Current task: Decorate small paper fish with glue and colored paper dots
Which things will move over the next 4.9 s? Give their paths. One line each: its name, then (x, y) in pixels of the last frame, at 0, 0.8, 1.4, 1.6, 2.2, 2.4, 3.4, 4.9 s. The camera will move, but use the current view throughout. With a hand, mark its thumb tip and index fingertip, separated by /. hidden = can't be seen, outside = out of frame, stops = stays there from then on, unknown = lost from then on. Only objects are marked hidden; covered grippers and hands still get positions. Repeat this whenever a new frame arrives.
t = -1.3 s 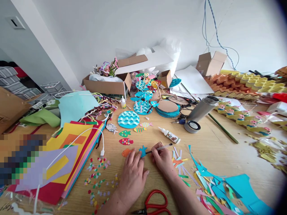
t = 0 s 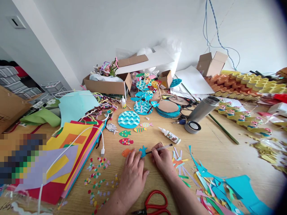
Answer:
right hand: (151, 148)/(153, 153) (151, 149)/(153, 154) (151, 149)/(153, 154) (151, 149)/(153, 154) (151, 149)/(153, 154) (152, 148)/(153, 154) (153, 147)/(155, 151) (152, 147)/(149, 148)

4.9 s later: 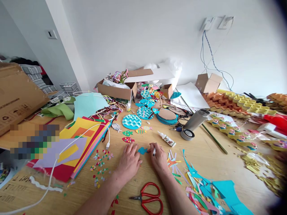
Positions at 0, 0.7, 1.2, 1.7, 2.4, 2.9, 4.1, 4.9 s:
clear pen with black tip: (154, 151) (157, 144) (156, 145) (154, 145) (153, 146) (153, 145) (153, 145) (155, 146)
right hand: (151, 145)/(148, 147) (148, 142)/(148, 145) stops

